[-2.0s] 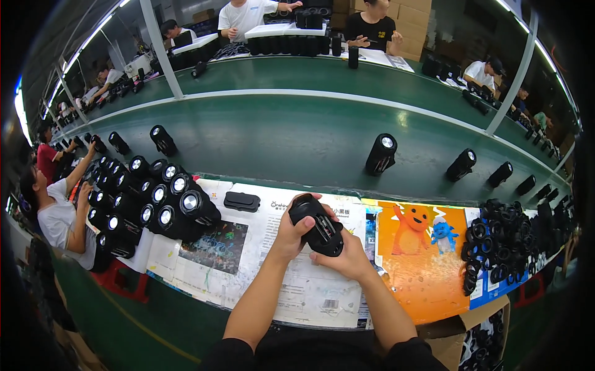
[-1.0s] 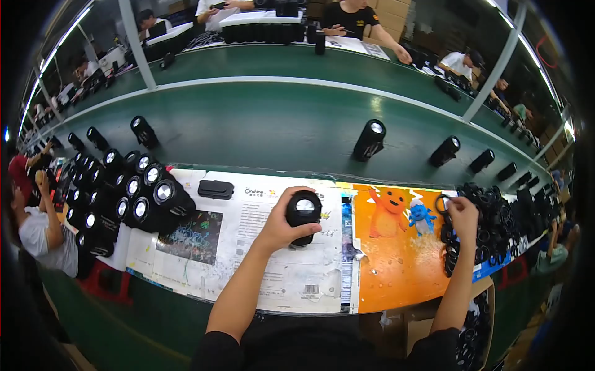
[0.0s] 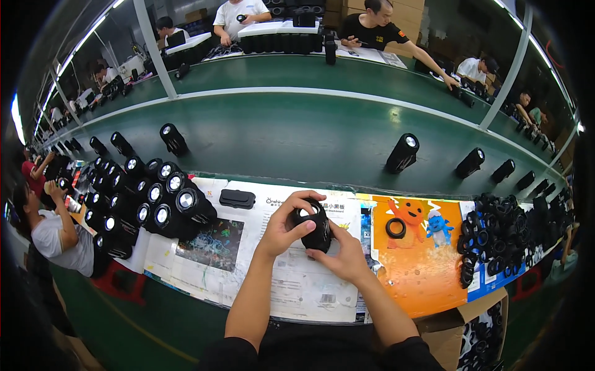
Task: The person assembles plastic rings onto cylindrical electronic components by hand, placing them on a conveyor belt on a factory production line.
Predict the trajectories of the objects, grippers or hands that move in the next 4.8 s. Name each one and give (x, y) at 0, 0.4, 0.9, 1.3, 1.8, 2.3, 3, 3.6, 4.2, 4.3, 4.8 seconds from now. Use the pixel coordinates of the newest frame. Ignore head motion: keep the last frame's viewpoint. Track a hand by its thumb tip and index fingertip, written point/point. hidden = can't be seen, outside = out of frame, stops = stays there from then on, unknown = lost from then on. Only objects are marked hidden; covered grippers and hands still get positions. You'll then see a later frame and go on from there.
black cylindrical speaker: (313, 224) (321, 223) (320, 222) (324, 222) (326, 228) (324, 227) (329, 233) (327, 236) (323, 236) stops
black plastic ring: (396, 228) (396, 228) (396, 228) (396, 228) (396, 228) (397, 228) (364, 211) (341, 220) (340, 222) stops
left hand: (313, 223)/(313, 212) (298, 219)/(296, 216) (312, 219)/(318, 197) (311, 218)/(320, 200) (323, 225)/(327, 198) (317, 220)/(330, 198) (343, 238)/(341, 210) (351, 243)/(349, 211) (350, 243)/(351, 205) (350, 242)/(349, 205) (349, 246)/(348, 209)
right hand: (309, 253)/(325, 218) (308, 255)/(323, 221) (307, 253)/(327, 221) (319, 253)/(332, 226) (315, 257)/(337, 227) (402, 232)/(401, 227) (375, 221)/(371, 212) (359, 233)/(339, 216) (364, 232)/(333, 228) (363, 230)/(333, 228) (357, 237)/(329, 230)

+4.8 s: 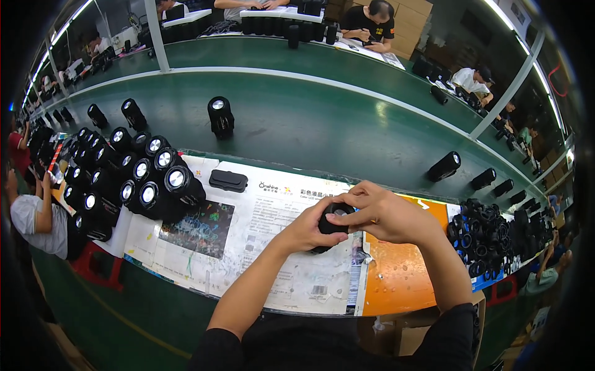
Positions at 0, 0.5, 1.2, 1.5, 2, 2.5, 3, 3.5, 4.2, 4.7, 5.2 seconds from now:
black cylindrical speaker: (333, 225) (331, 223) (331, 228) (333, 226) (313, 201) (357, 134) (414, 150) stops
black cylindrical speaker: (220, 118) (220, 118) (220, 118) (220, 118) (220, 118) (256, 118) (323, 189) (313, 200) (325, 206) (358, 221) (349, 212)
black plastic ring: (339, 214) (337, 210) (339, 218) (341, 217) (295, 179) hidden hidden hidden hidden hidden hidden
black plastic ring: hidden hidden hidden hidden hidden hidden hidden hidden hidden (465, 225) (407, 211)
left hand: (344, 238)/(344, 201) (349, 242)/(344, 196) (348, 237)/(343, 206) (348, 235)/(342, 203) (291, 183)/(309, 170) (263, 126)/(244, 103) (308, 180)/(303, 166) (284, 191)/(297, 176) (294, 192)/(298, 185) (324, 210)/(322, 196) (323, 203)/(321, 188)
right hand: (355, 229)/(329, 220) (356, 224)/(330, 214) (329, 173)/(326, 175) (332, 180)/(331, 179) (344, 213)/(327, 205) (354, 135)/(356, 120) (301, 228)/(310, 201) (299, 239)/(305, 215) (298, 242)/(303, 219) (464, 222)/(466, 222) (414, 223)/(414, 217)

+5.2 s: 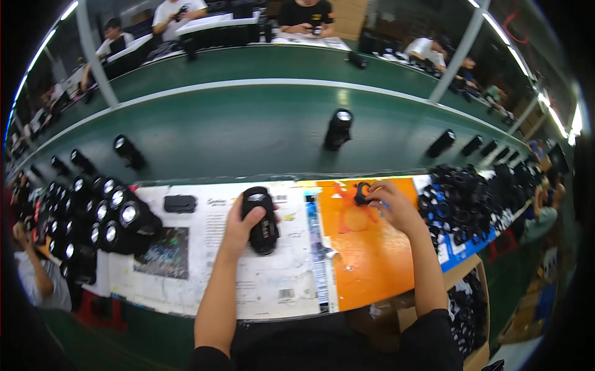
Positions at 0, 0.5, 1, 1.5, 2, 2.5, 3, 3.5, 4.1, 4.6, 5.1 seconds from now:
black cylindrical speaker: (259, 220) (261, 225) (266, 229) (266, 231) (263, 233) (263, 230) (264, 234) (262, 232) (233, 211) (288, 129) (340, 128)
black cylindrical speaker: (129, 152) (129, 152) (129, 152) (129, 152) (129, 152) (129, 152) (129, 152) (129, 152) (129, 152) (168, 147) (215, 201)
black plastic ring: (363, 194) (329, 225) (287, 201) (276, 212) (275, 214) (275, 211) (278, 219) (271, 214) (221, 194) hidden hidden
left hand: (260, 209)/(261, 193) (271, 218)/(269, 198) (284, 225)/(276, 200) (289, 228)/(281, 198) (292, 231)/(283, 197) (291, 231)/(284, 196) (289, 230)/(284, 205) (278, 220)/(275, 198) (209, 193)/(224, 179) (187, 149)/(163, 136) (240, 188)/(233, 173)
right hand: (373, 205)/(372, 199) (337, 228)/(335, 221) (302, 198)/(300, 199) (294, 219)/(283, 211) (300, 221)/(269, 216) (302, 216)/(268, 216) (251, 183)/(250, 183) (259, 169)/(256, 169) (281, 204)/(266, 206) (288, 128)/(293, 109) (250, 228)/(259, 192)

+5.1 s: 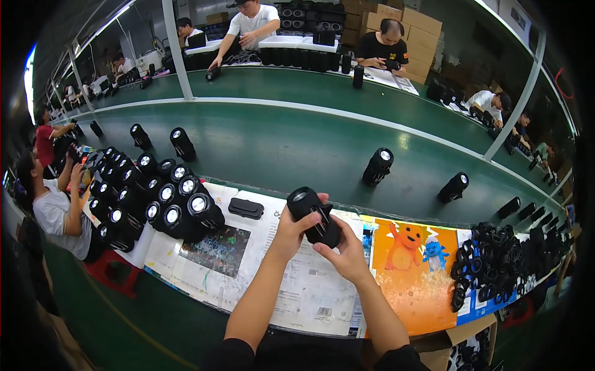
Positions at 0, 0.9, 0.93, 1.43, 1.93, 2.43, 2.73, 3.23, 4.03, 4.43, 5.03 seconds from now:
black cylindrical speaker: (313, 218) (310, 236) (310, 235) (323, 240) (351, 253) (342, 252) (334, 251) (333, 253) stops
black plastic ring: hidden hidden hidden hidden hidden (410, 259) (389, 253) (365, 239) (345, 244) stops
left hand: (318, 210)/(312, 195) (299, 226)/(308, 210) (299, 226)/(309, 211) (310, 232)/(318, 216) (328, 246)/(331, 230) (330, 251)/(330, 228) (334, 252)/(338, 226) (343, 258)/(342, 228) (346, 264)/(348, 232) (346, 262)/(347, 230) (350, 265)/(351, 233)
right hand: (314, 246)/(329, 216) (312, 264)/(323, 232) (312, 264)/(324, 231) (317, 266)/(326, 235) (463, 238)/(464, 241) (420, 261)/(416, 258) (390, 261)/(386, 250) (374, 250)/(373, 242) (357, 258)/(349, 247) (357, 256)/(349, 248) (358, 258)/(344, 247)

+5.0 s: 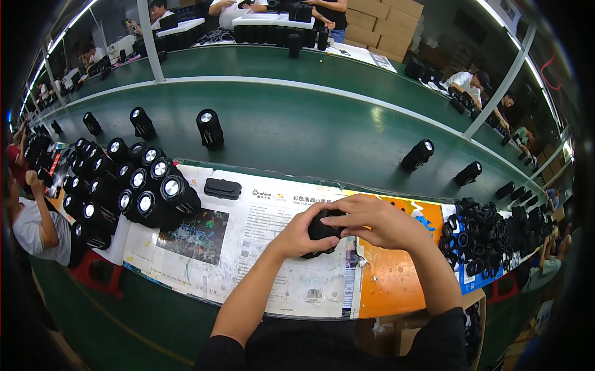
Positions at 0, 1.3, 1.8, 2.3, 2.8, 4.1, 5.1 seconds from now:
black cylindrical speaker: (323, 233) (294, 234) (301, 185) (353, 136) (410, 159) stops
black cylindrical speaker: (210, 129) (210, 129) (210, 129) (246, 129) (293, 198) (320, 213) (341, 222)
black plastic ring: (329, 222) (302, 198) (289, 183) hidden hidden hidden hidden
left hand: (338, 242)/(336, 208) (299, 198)/(311, 192) (273, 172)/(277, 166) (261, 135)/(238, 123) (275, 176)/(275, 169) (271, 191)/(278, 188) (320, 220)/(314, 198)
right hand: (347, 233)/(332, 223) (333, 191)/(323, 188) (340, 181)/(336, 174) (335, 153)/(348, 132) (296, 225)/(308, 192) (306, 237)/(309, 215) (415, 216)/(415, 202)

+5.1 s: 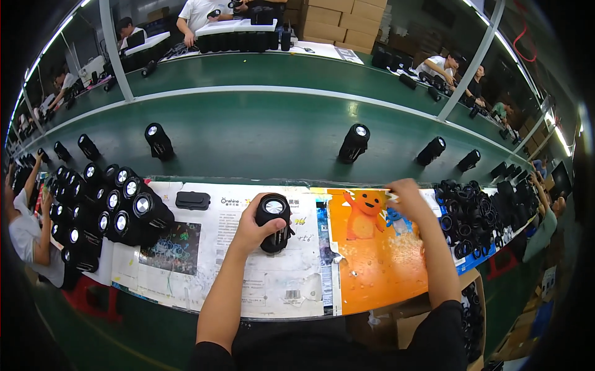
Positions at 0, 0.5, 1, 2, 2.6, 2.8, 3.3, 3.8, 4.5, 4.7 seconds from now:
black cylindrical speaker: (273, 223) (272, 222) (270, 223) (270, 227) (265, 229) (265, 228) (268, 232) (274, 232) (248, 214) (259, 197)
black plastic ring: (391, 196) (326, 233) (323, 223) (284, 201) (283, 210) (283, 210) (282, 214) (289, 221) (244, 191) (250, 183)
left hand: (286, 221)/(280, 200) (289, 219)/(282, 198) (287, 215)/(281, 197) (295, 229)/(288, 200) (298, 233)/(290, 199) (298, 234)/(291, 197) (293, 227)/(290, 197) (301, 232)/(298, 213) (226, 190)/(253, 184) (240, 183)/(249, 170)
right hand: (392, 205)/(390, 191) (331, 238)/(336, 220) (323, 236)/(320, 227) (303, 206)/(298, 200) (301, 222)/(277, 211) (307, 219)/(276, 216) (299, 225)/(274, 221) (269, 184)/(269, 186) (289, 216)/(279, 209) (301, 192)/(297, 184)

